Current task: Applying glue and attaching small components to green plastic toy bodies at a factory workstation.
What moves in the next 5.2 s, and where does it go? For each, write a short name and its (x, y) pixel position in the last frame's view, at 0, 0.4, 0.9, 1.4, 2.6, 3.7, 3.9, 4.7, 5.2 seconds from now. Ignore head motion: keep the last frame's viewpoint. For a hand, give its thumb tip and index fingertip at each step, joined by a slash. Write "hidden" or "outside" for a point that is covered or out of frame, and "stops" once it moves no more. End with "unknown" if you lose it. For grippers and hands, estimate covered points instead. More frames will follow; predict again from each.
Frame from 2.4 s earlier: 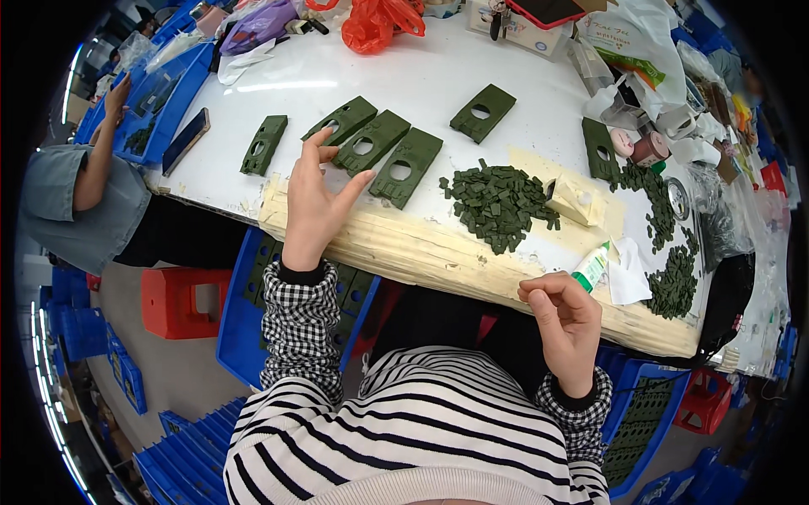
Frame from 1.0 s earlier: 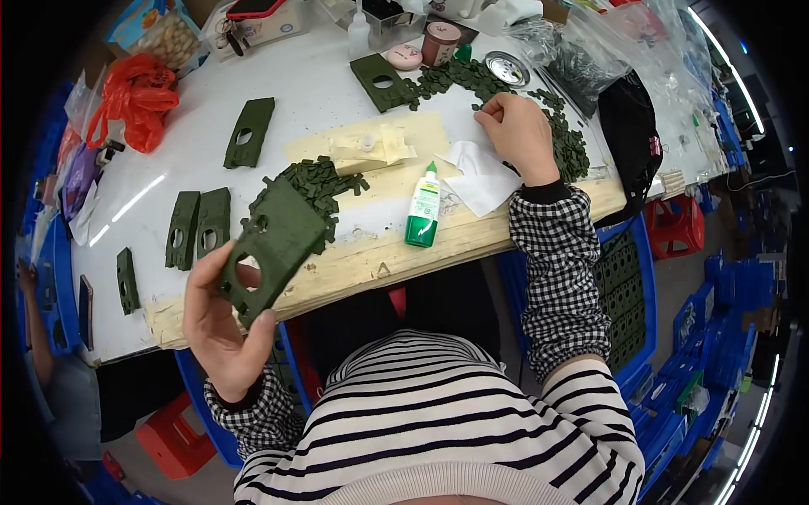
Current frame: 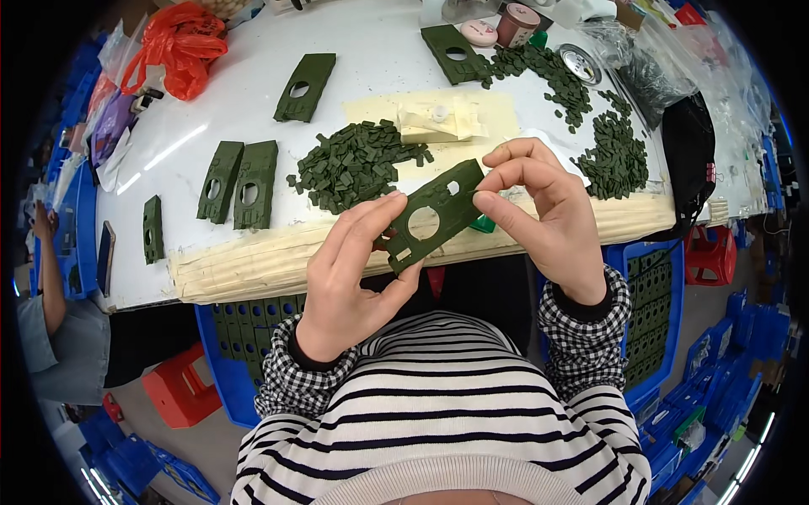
green plastic toy tank hull: (432, 216) (438, 222) (438, 224) (436, 227) (300, 258) (404, 252) (411, 253) (409, 256) (407, 299)
small green plastic hatch piece: (478, 192) (462, 195) (459, 196) (456, 200) hidden hidden hidden hidden hidden
small green plastic piece: hidden hidden hidden hidden (397, 203) (424, 227) (406, 233) (396, 235) hidden
left hand: (411, 256)/(404, 196) (411, 261)/(410, 200) (411, 261)/(411, 203) (413, 264)/(408, 214) (236, 253)/(286, 180) (367, 246)/(386, 185) (379, 245)/(392, 189) (388, 255)/(393, 191) (373, 269)/(428, 217)
right hand: (483, 202)/(484, 192) (475, 204)/(477, 200) (474, 203)/(476, 199) (471, 204)/(481, 204) (397, 177)/(404, 172) (436, 239)/(440, 229) (419, 243)/(423, 233) (412, 245)/(420, 241) (431, 274)/(430, 222)

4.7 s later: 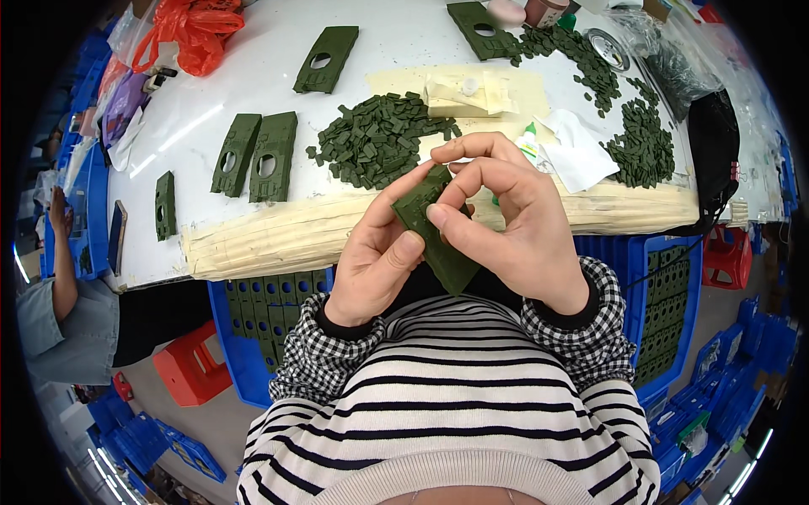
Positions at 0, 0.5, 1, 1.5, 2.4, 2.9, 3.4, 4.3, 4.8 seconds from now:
green plastic toy tank hull: (436, 232) (433, 278) (395, 225) (379, 229) (412, 209) stops
small green plastic piece: hidden hidden hidden hidden (499, 200) (493, 223) (465, 243) (462, 244) (459, 249)
left hand: (414, 230)/(420, 165) (399, 243)/(456, 193) (441, 263)/(417, 172) (411, 273)/(406, 178) (441, 246)/(420, 158) (436, 247)/(420, 157) (436, 250)/(419, 165) (437, 250)/(420, 167) (430, 249)/(427, 171)
right hand: (440, 220)/(448, 216) (462, 251)/(463, 195) (457, 272)/(476, 181) (621, 141)/(626, 143) (517, 207)/(514, 194) (507, 232)/(516, 222) (485, 249)/(490, 243) (482, 247)/(492, 241) (481, 250)/(494, 236)

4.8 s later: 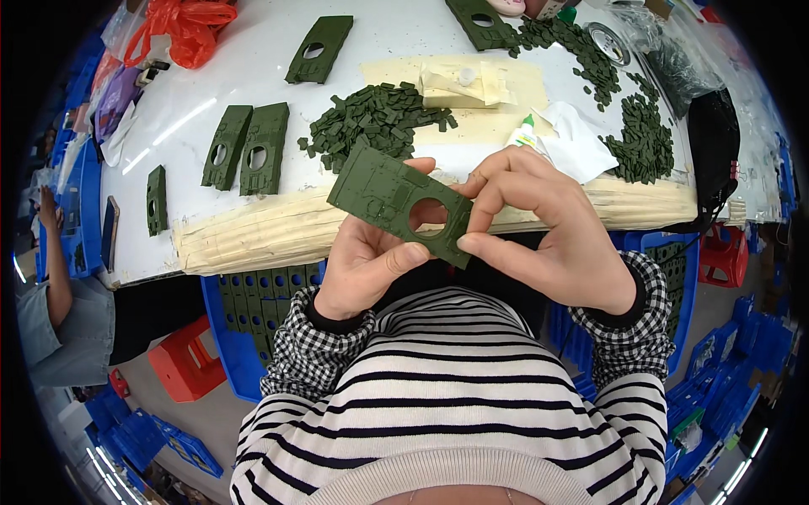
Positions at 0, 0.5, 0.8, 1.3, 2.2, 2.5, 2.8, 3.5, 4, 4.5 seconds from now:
green plastic toy tank hull: (402, 202) (454, 222) (464, 218) (459, 176) (199, 159) stops
green plastic toy tank hull: (157, 199) (157, 199) (157, 199) (157, 199) (157, 199) (157, 199) (160, 198) (330, 167) (420, 177) (419, 187)
left hand: (425, 243)/(423, 163) (408, 229)/(478, 217) (424, 230)/(475, 217) (442, 246)/(405, 173) (208, 191)/(177, 160) (179, 205)/(138, 194) (170, 201)/(140, 210) (330, 213)/(287, 149) (407, 218)/(389, 150) (405, 227)/(391, 162)
right hand: (478, 244)/(491, 231) (507, 173)/(480, 149) (504, 171)/(487, 152) (509, 165)/(507, 135) (522, 206)/(511, 204) (545, 184)/(538, 177) (596, 103)/(597, 101) (605, 56)/(612, 63) (505, 167)/(502, 151) (498, 169)/(487, 161)

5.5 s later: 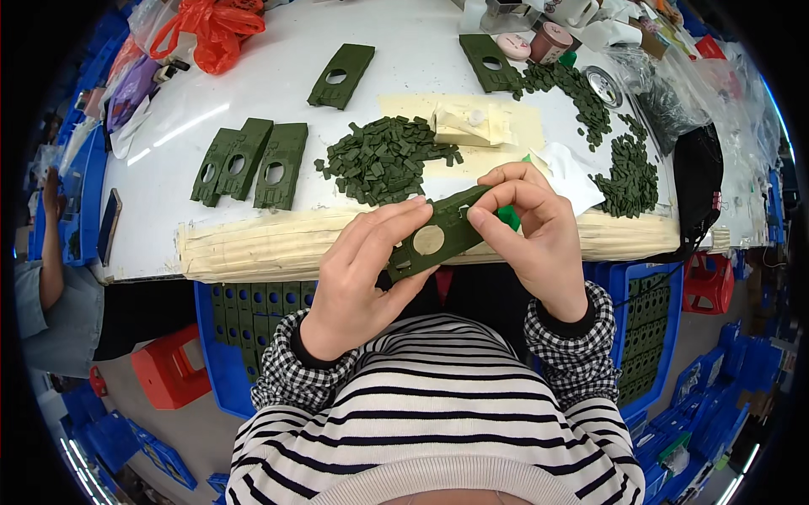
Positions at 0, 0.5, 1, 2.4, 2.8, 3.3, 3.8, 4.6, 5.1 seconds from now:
green plastic toy tank hull: (437, 234) (438, 235) (435, 240) (398, 256) (332, 250) (341, 256) (384, 267) (393, 275) (406, 270)
small green plastic piece: (427, 204) (427, 204) (427, 204) (427, 204) (427, 204) (435, 209) (445, 216) (451, 216) (464, 210)
left hand: (426, 260)/(426, 210) (427, 260)/(428, 213) (422, 269)/(421, 217) (392, 308)/(352, 208) (289, 274)/(310, 188) (280, 262)/(342, 192) (341, 266)/(395, 202) (353, 273)/(409, 207) (373, 269)/(419, 207)
right hand: (474, 218)/(476, 214) (474, 218)/(481, 214) (479, 221)/(484, 217) (459, 234)/(451, 224) (455, 204)/(453, 200) (433, 200)/(442, 192) (448, 222)/(449, 205) (463, 220)/(454, 204) (471, 219)/(463, 202)

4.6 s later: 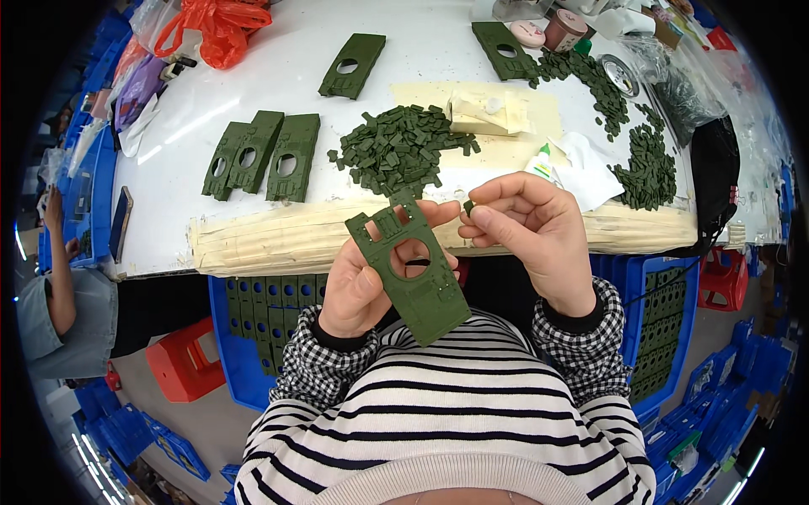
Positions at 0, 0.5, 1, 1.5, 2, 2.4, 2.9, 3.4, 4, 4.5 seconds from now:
green plastic toy tank hull: (410, 268) (423, 263) (447, 243) (446, 239) (446, 237) (449, 241) (456, 280) (427, 244) (412, 230) (410, 211)
small green plastic piece: (469, 207) (482, 201) (456, 239) (440, 233) (438, 230) (441, 233) hidden hidden hidden hidden
left hand: (369, 266)/(425, 197) (389, 262)/(435, 198) (434, 264)/(448, 208) (442, 265)/(451, 209) (444, 264)/(449, 202) (445, 266)/(454, 212) (428, 271)/(469, 239) (454, 275)/(442, 188) (429, 271)/(431, 184) (422, 244)/(424, 161)
right hand: (482, 211)/(472, 195) (490, 209)/(481, 192) (467, 249)/(472, 236) (457, 244)/(462, 235) (455, 239)/(463, 230) (460, 239)/(471, 231) (476, 254)/(485, 200) (473, 292)/(484, 201) (625, 167)/(631, 172) (621, 159)/(630, 164)

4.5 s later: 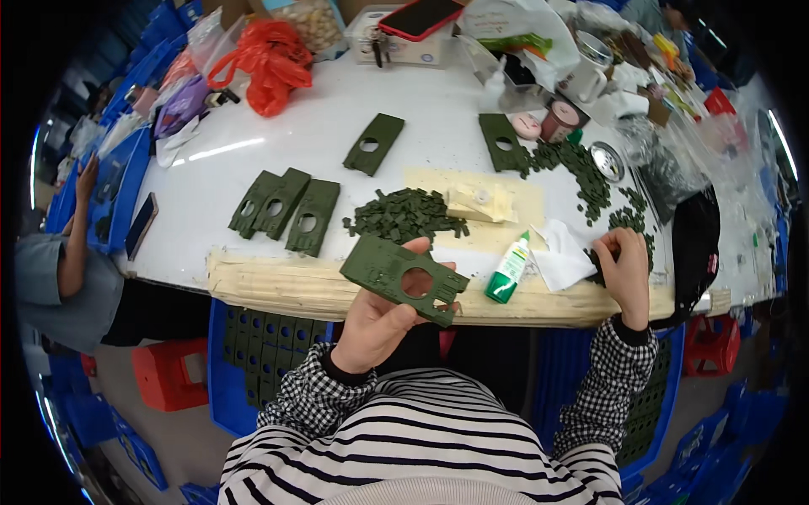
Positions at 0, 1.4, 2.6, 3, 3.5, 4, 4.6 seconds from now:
green plastic toy tank hull: (404, 279) (415, 252) (412, 256) (410, 256) (406, 256) (400, 255) (407, 258)
left hand: (410, 307)/(422, 239) (420, 288)/(415, 218) (421, 294)/(414, 220) (411, 284)/(411, 218) (415, 289)/(408, 218) (416, 293)/(398, 220) (414, 290)/(407, 225)
right hand: (600, 242)/(608, 246) (463, 301)/(468, 294) (457, 301)/(465, 294) (455, 316)/(461, 292) (452, 319)/(455, 302) (446, 319)/(441, 297) (441, 332)/(449, 291)

